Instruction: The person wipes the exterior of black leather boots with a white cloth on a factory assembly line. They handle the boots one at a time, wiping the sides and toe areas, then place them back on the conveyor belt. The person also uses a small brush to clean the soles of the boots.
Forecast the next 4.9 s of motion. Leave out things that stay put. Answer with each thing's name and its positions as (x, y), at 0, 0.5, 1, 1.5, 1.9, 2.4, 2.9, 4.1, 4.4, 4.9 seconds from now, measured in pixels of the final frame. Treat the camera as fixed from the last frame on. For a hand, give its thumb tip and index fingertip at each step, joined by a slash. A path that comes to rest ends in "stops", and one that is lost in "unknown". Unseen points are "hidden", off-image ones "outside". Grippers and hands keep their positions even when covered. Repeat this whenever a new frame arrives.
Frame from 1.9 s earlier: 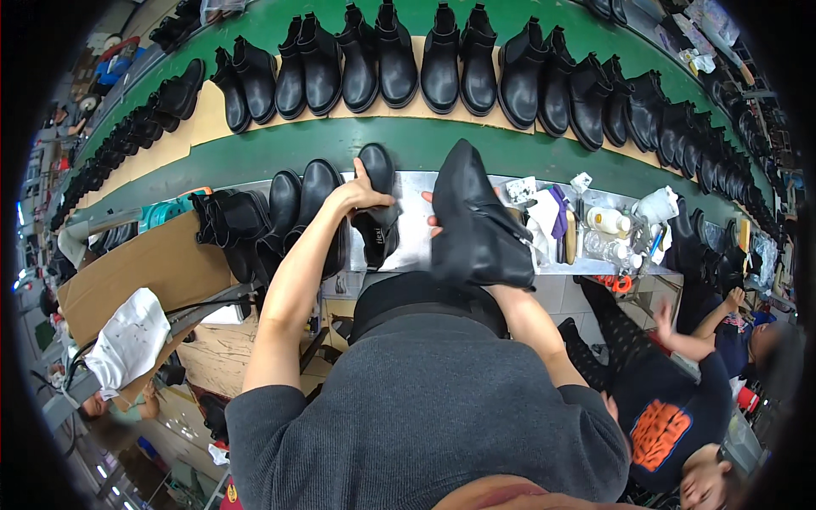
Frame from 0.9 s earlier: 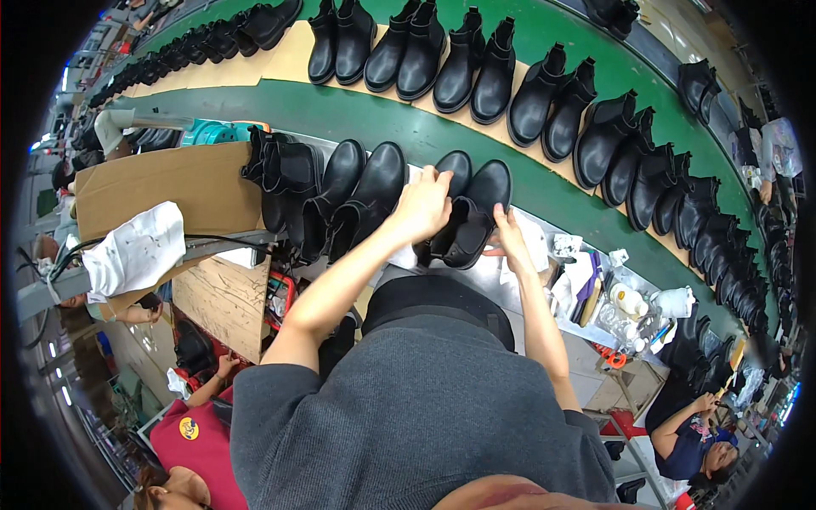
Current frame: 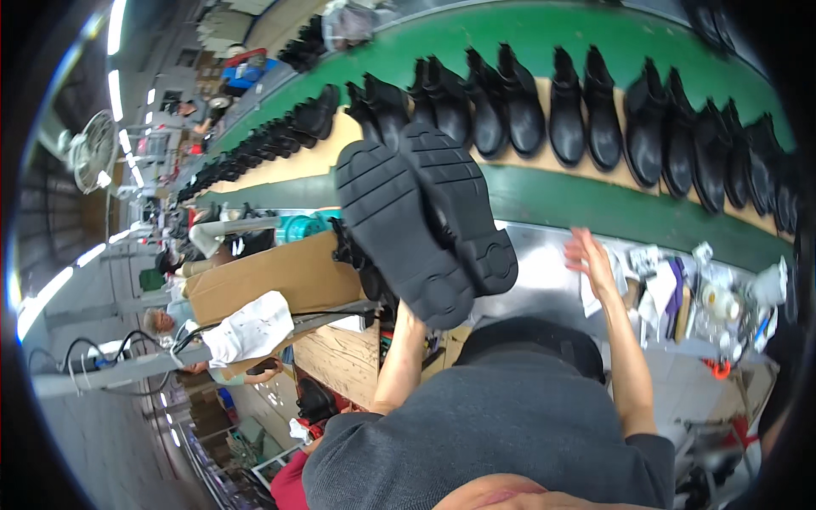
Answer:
black leather ankle boot: (402, 236) (257, 127) (319, 101) (323, 113) stops
black leather ankle boot: (462, 204) (301, 132) (353, 96) (344, 105) stops
black leather ankle boot: (389, 108) (389, 108) (389, 108) (390, 120) (383, 120) (512, 254) (512, 254) (498, 247) (526, 244) (521, 181)
black leather ankle boot: (362, 115) (362, 115) (362, 115) (373, 139) (406, 102) (553, 262) (547, 267) (596, 259) (586, 244) (563, 189)
left hand: (407, 253)/(414, 246) (269, 183)/(274, 188) (329, 109)/(327, 110) (376, 101)/(365, 103) (405, 144)/(410, 134) (478, 231)/(482, 229) (461, 223)/(507, 233) (507, 260)/(520, 243) (492, 254)/(502, 217) (485, 207)/(509, 207)
right hand: (586, 232)/(573, 232) (563, 267)/(576, 238) (555, 293)/(576, 246) (556, 304)/(577, 254) (568, 231)/(582, 218) (582, 261)/(575, 264) (590, 253)/(562, 260) (607, 246)/(594, 245) (598, 228)/(613, 238) (598, 204)/(580, 211)

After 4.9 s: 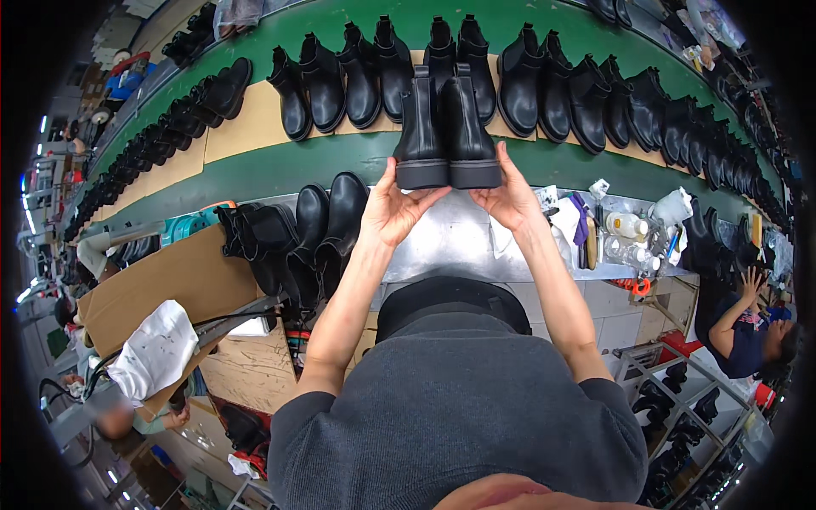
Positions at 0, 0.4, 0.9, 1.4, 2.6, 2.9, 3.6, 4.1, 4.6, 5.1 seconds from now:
black leather ankle boot: (422, 130) (425, 137) (406, 180) (421, 161) (421, 168) (414, 223) (400, 229) (414, 218) (396, 217) (415, 199)
black leather ankle boot: (469, 130) (473, 138) (463, 212) (463, 212) (463, 212) (463, 212) (485, 219) (519, 208) (511, 226) (456, 216)
small purple brush pen: hidden hidden hidden (591, 227) (537, 177) (583, 212) (577, 172) stops
left hand: (389, 157)/(412, 157) (389, 162)/(417, 167) (376, 203)/(416, 202) (391, 185)/(425, 190) (394, 193)/(422, 184) (386, 241)/(392, 240) (412, 187)/(394, 167) (418, 175)/(440, 169) (399, 163)/(398, 153) (423, 230)/(405, 226)
right hand: (504, 141)/(485, 152) (505, 148)/(483, 163) (506, 246)/(501, 240) (594, 221)/(594, 223) (504, 181)/(502, 175) (583, 223)/(593, 220) (475, 182)/(476, 165) (498, 179)/(480, 172) (496, 179)/(486, 170) (572, 179)/(582, 181)

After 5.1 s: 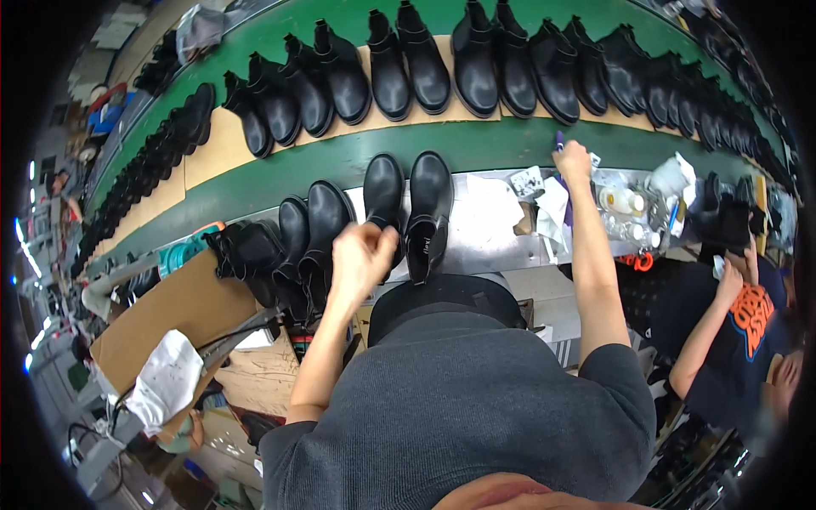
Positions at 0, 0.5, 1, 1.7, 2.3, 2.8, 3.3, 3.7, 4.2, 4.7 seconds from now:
black leather ankle boot: (384, 204) (362, 171) (124, 113) (201, 112) stops
black leather ankle boot: (428, 214) (382, 215) (163, 97) (219, 98) stops
black leather ankle boot: (277, 99) (277, 99) (277, 99) (279, 105) (291, 171) (394, 229) (435, 157) (409, 206) (390, 195) (392, 205)
black leather ankle boot: (249, 116) (249, 116) (249, 116) (257, 135) (325, 138) (426, 209) (438, 214) (382, 163) (466, 184) (475, 190)
small purple brush pen: (560, 144) (580, 183) hidden hidden hidden hidden hidden hidden hidden hidden
left hand: (395, 235)/(378, 232) (348, 238)/(345, 222) (145, 131)/(139, 133) (262, 91)/(247, 93) (328, 188)/(328, 181) (362, 229)/(388, 239) (325, 222)/(380, 216) (373, 204)/(412, 199) (362, 202)/(396, 192) (363, 203)/(387, 196)
right hand: (555, 152)/(567, 153) (579, 191)/(588, 191) (459, 232)/(462, 200) (443, 257)/(461, 215) (455, 131)/(451, 113) (432, 190)/(445, 193) (469, 186)/(451, 195) (476, 171)/(451, 170) (485, 173)/(455, 179) (490, 173)/(473, 173)

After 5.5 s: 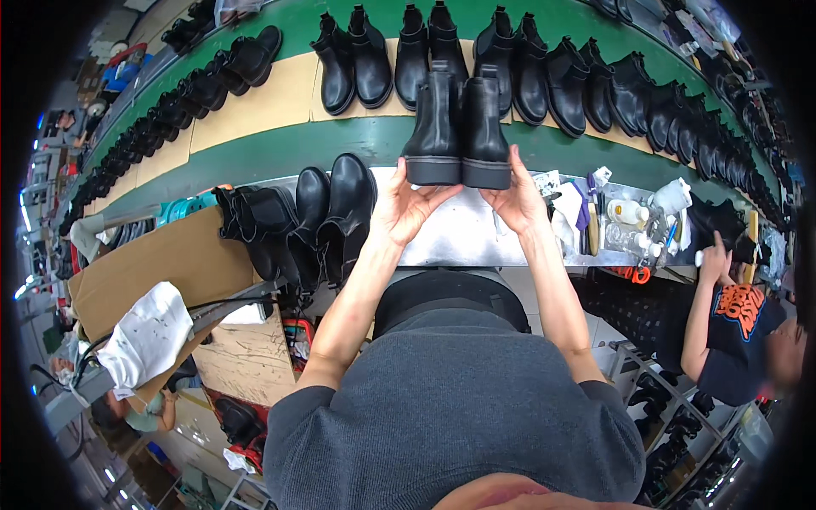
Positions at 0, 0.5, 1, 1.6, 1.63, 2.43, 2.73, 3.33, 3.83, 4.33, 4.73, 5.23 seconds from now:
black leather ankle boot: (433, 130) (434, 139) (416, 193) (409, 214) (411, 212) (503, 155) stops
black leather ankle boot: (485, 131) (480, 143) (457, 199) (501, 222) (503, 223) (459, 234) (463, 191) (481, 165) (487, 170) (480, 163) (500, 161) (511, 178)
white wiping cloth: (566, 213) (566, 213) (566, 213) (566, 213) (566, 213) (566, 213) (566, 213) (566, 213) (593, 220) (627, 221) (621, 223) (536, 227)
left hand: (401, 158)/(431, 154) (402, 169)/(428, 166) (428, 176)/(393, 166) (425, 160)/(421, 162) (424, 157)/(423, 161) (456, 283)/(464, 220) (471, 220)/(450, 178) (495, 198)/(465, 151) (505, 206)/(480, 156) (499, 203)/(475, 149) (515, 210)/(484, 150) (532, 233)/(486, 166)
right hand: (516, 148)/(492, 152) (509, 156)/(488, 161) (450, 186)/(475, 169) (485, 163)/(477, 172) (488, 156)/(477, 172) (478, 207)/(472, 216) (570, 219)/(588, 206) (567, 219)/(579, 206) (596, 222)/(595, 222) (635, 209)/(634, 205) (624, 218)/(635, 211) (530, 213)/(534, 190)

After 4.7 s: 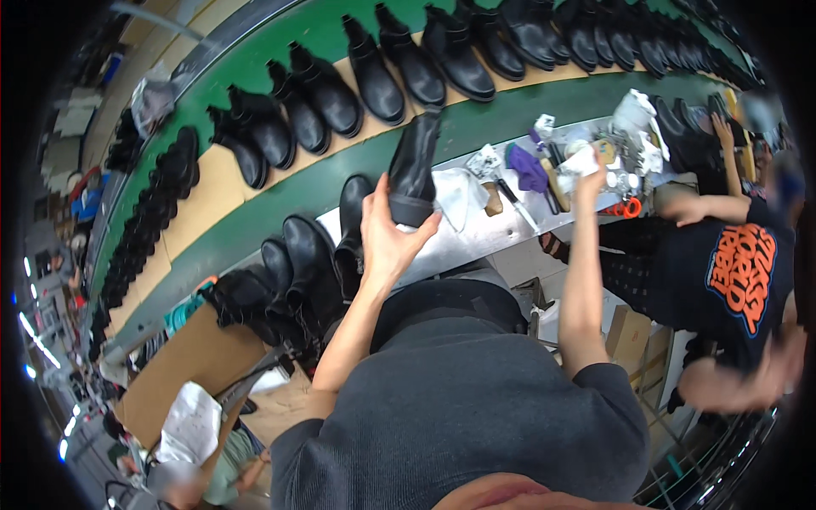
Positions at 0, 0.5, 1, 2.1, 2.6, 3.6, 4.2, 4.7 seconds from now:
black leather ankle boot: (353, 229) (353, 229) (353, 229) (353, 229) (292, 249) (255, 240) (253, 242) (331, 240)
black leather ankle boot: (414, 168) (433, 179) (450, 183) (410, 200) stops
white wiping cloth: (580, 164) (472, 223) (499, 226) (453, 238) (437, 204) (385, 212) (365, 227) (503, 186)
left hand: (436, 220)/(381, 175) (468, 231)/(388, 190) (482, 234)/(402, 189) (423, 296)/(405, 265) (372, 249)/(335, 246) (359, 238)/(302, 220) (316, 254)/(290, 240) (363, 257)/(347, 250)
right hand: (583, 157)/(592, 143) (458, 212)/(456, 184) (477, 215)/(481, 206) (450, 228)/(433, 223) (413, 203)/(399, 187) (359, 220)/(355, 194) (362, 209)/(345, 197) (408, 237)/(411, 189)

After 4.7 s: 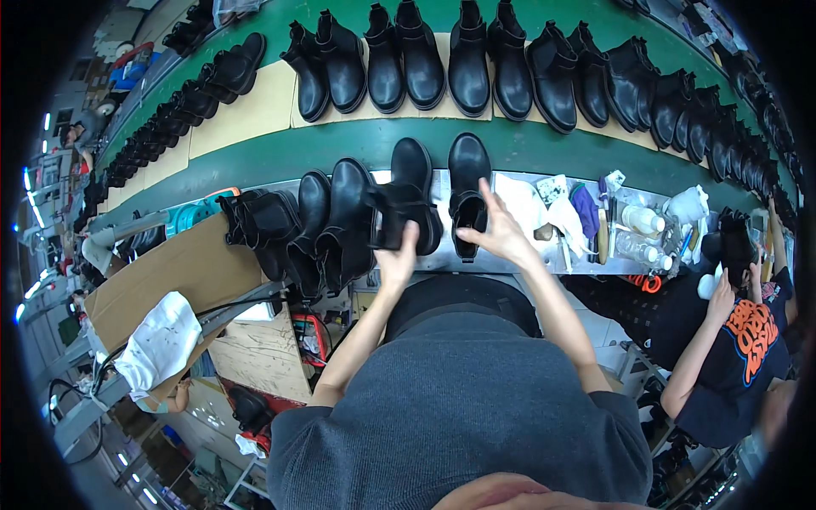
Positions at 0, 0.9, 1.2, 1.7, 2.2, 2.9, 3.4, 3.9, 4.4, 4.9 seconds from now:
black leather ankle boot: (405, 198) (412, 186) (402, 174) (231, 59) (260, 46) (259, 58) stops
black leather ankle boot: (469, 191) (469, 188) (452, 171) (282, 49) (290, 38) (283, 42) stops
black leather ankle boot: (343, 62) (343, 62) (343, 62) (343, 62) (343, 62) (316, 54) (413, 195) (421, 206) (480, 157) (442, 201)
black leather ankle boot: (309, 73) (309, 73) (309, 73) (309, 73) (309, 73) (265, 57) (450, 188) (452, 201) (467, 210) (421, 168)
left hand: (414, 227)/(398, 213) (423, 239)/(389, 200) (436, 218)/(416, 210) (248, 97)/(237, 103) (268, 50)/(263, 52) (299, 47)/(298, 43) (447, 245)/(445, 238) (367, 201)/(400, 212) (371, 188)/(422, 192) (408, 199)/(449, 203)
right hand: (467, 226)/(485, 183) (488, 208)/(486, 177) (457, 199)/(455, 168) (469, 220)/(477, 176) unknown

